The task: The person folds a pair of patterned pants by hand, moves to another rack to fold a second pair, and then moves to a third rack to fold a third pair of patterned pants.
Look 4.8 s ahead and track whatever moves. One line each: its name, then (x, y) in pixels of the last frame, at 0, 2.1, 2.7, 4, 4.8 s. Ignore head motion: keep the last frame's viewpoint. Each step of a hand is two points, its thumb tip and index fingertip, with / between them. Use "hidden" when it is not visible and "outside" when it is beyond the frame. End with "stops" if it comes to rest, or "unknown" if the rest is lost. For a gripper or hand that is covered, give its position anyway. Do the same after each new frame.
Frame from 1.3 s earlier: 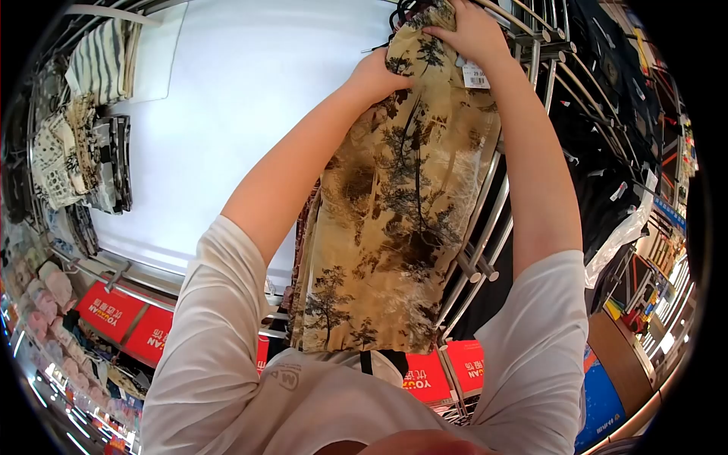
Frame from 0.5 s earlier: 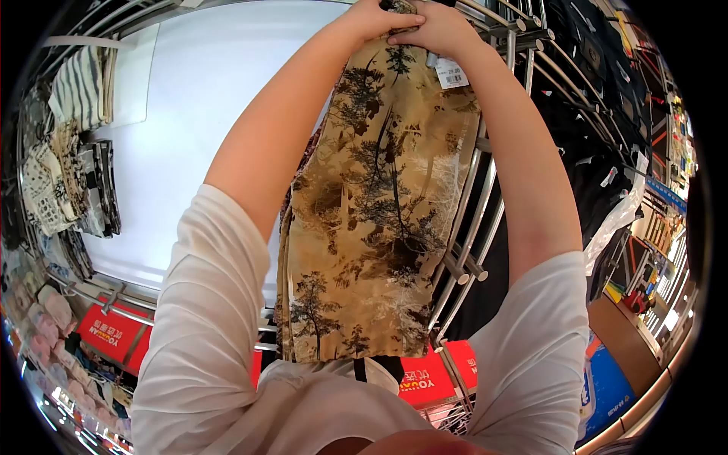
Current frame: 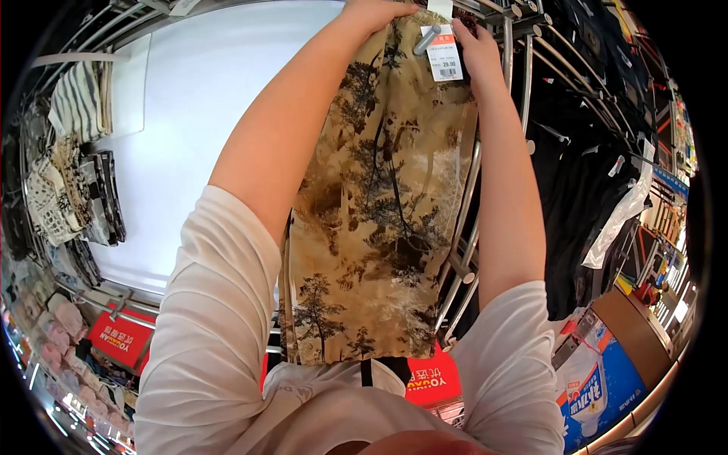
tan tree-print pants: (381, 188) (391, 189) (395, 184) (356, 225) (356, 225)
left hand: (417, 8)/(413, 6) outside/(381, 4) outside (331, 121)/(308, 86) (284, 406)/(264, 399)
right hand: (454, 19)/(455, 21) (450, 30)/(452, 34) outside/(446, 7) (470, 101)/(486, 83) (294, 411)/(281, 406)

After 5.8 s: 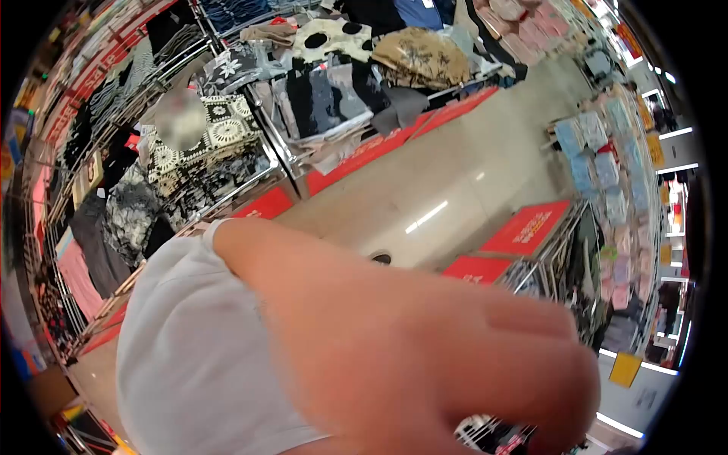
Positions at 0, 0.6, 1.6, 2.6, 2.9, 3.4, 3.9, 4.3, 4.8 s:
tan tree-print pants: (421, 57) (421, 57) (425, 54) (435, 60) (437, 54) (432, 61) (432, 69) (442, 62) (490, 113)
left hand: (470, 436)/outside (514, 207)/(524, 196) (443, 57)/(435, 50) (442, 40)/(442, 36) (447, 44)/(446, 39) (447, 57)/(439, 53) (425, 55)/(419, 45) (462, 55)/(457, 47) (543, 152)/(533, 150)
right hand: (382, 286)/(382, 279) (474, 200)/(472, 193) (503, 123)/(498, 125) (464, 51)/(460, 51) (457, 37)/(448, 23) (457, 47)/(458, 45) (465, 60)/(463, 58) (475, 55)/(460, 36) (542, 148)/(536, 148)

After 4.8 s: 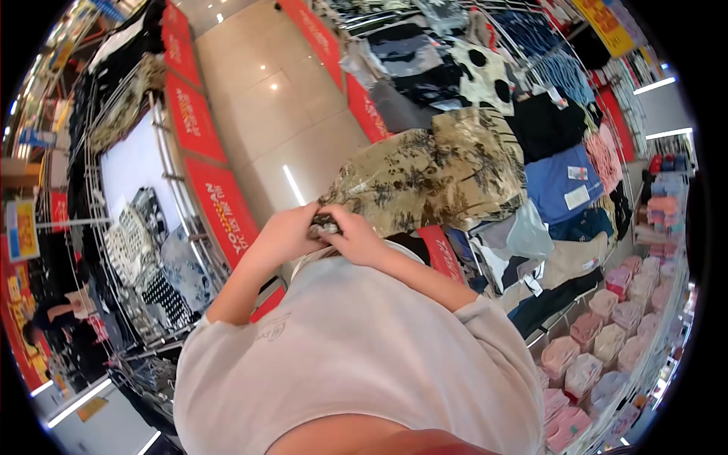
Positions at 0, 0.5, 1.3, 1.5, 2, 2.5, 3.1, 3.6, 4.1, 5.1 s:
tan tree-print pants: (392, 182) (183, 286) (143, 56) (144, 38) (137, 16) (138, 6) outside (131, 4) (92, 61) (116, 111)
left hand: (319, 240)/(320, 212) (199, 337)/(178, 279) (148, 88)/(146, 85) (143, 72)/(148, 75) (146, 42)/(146, 38) (141, 29)/(143, 24) (159, 7)/(153, 9) (130, 20)/(121, 28) (61, 77)/(55, 82) (88, 148)/(85, 154)
right hand: (324, 231)/(321, 211) (192, 281)/(181, 267) (176, 65)/(176, 54) (171, 47)/(170, 39) (171, 23)/(165, 19) (164, 12)/(164, 7) (157, 1)/(151, 1) (133, 16)/(128, 20) (64, 65)/(59, 71) (89, 137)/(89, 140)

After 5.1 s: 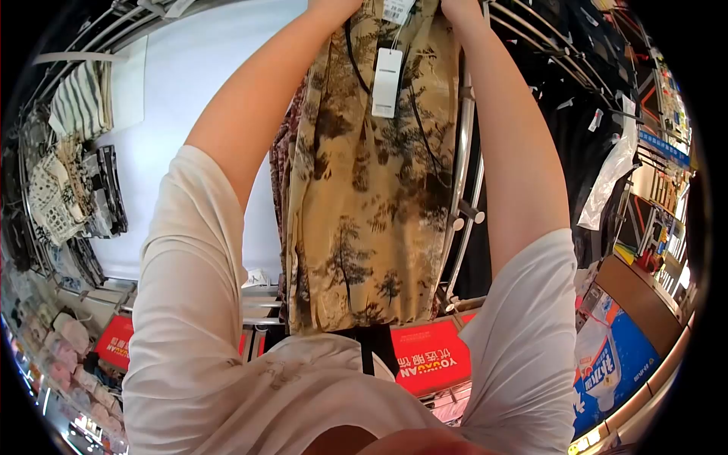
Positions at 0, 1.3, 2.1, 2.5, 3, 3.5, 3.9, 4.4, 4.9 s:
tan tree-print pants: (375, 171) (358, 245) stops
left hand: outside (308, 412)/(302, 405) (243, 434)/(240, 430) (198, 431)/(195, 427) (170, 433)/(169, 431) (172, 428)/(176, 431) (173, 425)/(176, 427) (163, 429)/(162, 431) (154, 421)/(153, 420)
right hand: outside (310, 406)/(307, 401) (246, 429)/(244, 426) (189, 421)/(190, 417) (162, 421)/(163, 418) (143, 415)/(144, 412) (145, 416)/(146, 413) (150, 422)/(153, 426) (134, 411)/(135, 409)

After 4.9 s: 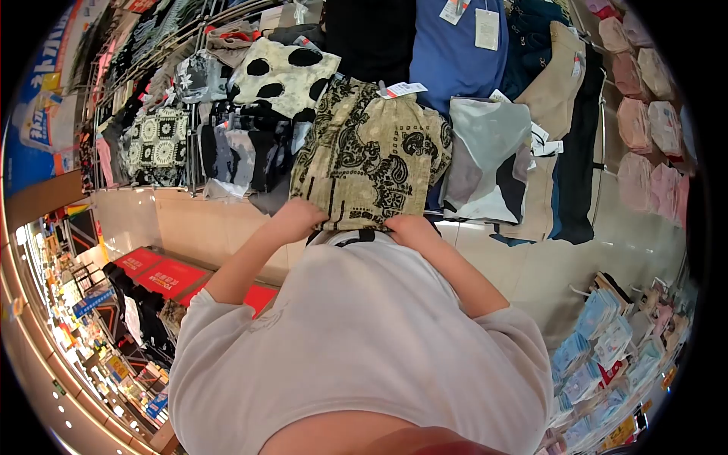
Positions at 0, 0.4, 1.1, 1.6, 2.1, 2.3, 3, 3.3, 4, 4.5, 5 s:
beige and black paisley pants: (370, 157) (371, 156) (366, 163) (304, 240) (240, 389) (238, 402) (206, 388) (193, 371) (158, 361) (158, 361) (140, 340)
left hand: (314, 217)/(324, 210) (347, 116)/(339, 100) (353, 121)/(332, 95) (258, 277)/(240, 248) (224, 410)/(206, 406) (221, 428)/(215, 427) (188, 409)/(189, 413) (169, 393)/(167, 396) (152, 375)/(155, 380) (149, 373)/(152, 378) (128, 351)/(132, 356)
right hand: (391, 227)/(391, 222) (415, 121)/(428, 112) (388, 119)/(392, 100) (302, 247)/(290, 227) (226, 405)/(220, 406) (230, 404)/(227, 405) (197, 383)/(199, 381) (192, 373)/(194, 370) (148, 365)/(153, 364) (149, 364)/(155, 364) (132, 342)/(137, 342)

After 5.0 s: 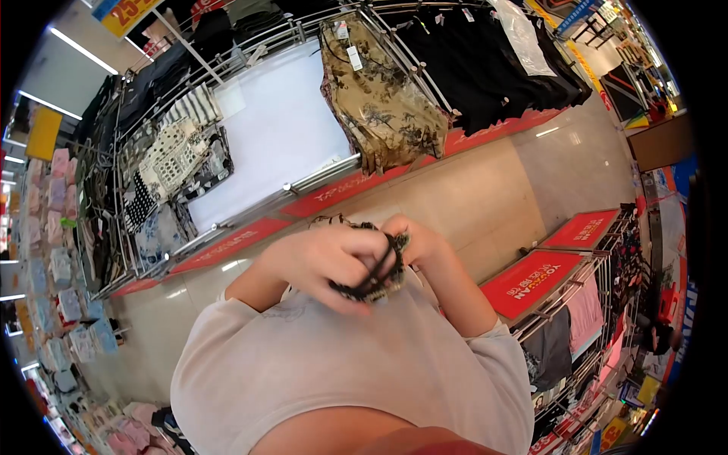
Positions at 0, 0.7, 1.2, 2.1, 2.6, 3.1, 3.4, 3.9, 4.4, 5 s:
beige and black paisley pants: (375, 262) (395, 255) (407, 242) (455, 255) (449, 174) (390, 28) (372, 80) (372, 93) stops
left hand: (361, 312)/(342, 282) (429, 295)/(419, 303) (387, 256)/(385, 252) (456, 296)/(456, 279) (468, 143)/(448, 92) outside (344, 18)/(335, 8) (328, 25)/(320, 24) (350, 54)/(335, 42) (400, 237)/(386, 236)
right hand: (399, 262)/(385, 253) (465, 292)/(461, 274) (468, 271)/(480, 260) (499, 265)/(507, 238) (517, 124)/(508, 112) outside (370, 8)/(368, 7) (349, 16)/(350, 15) (357, 23)/(358, 13) (400, 159)/(393, 162)

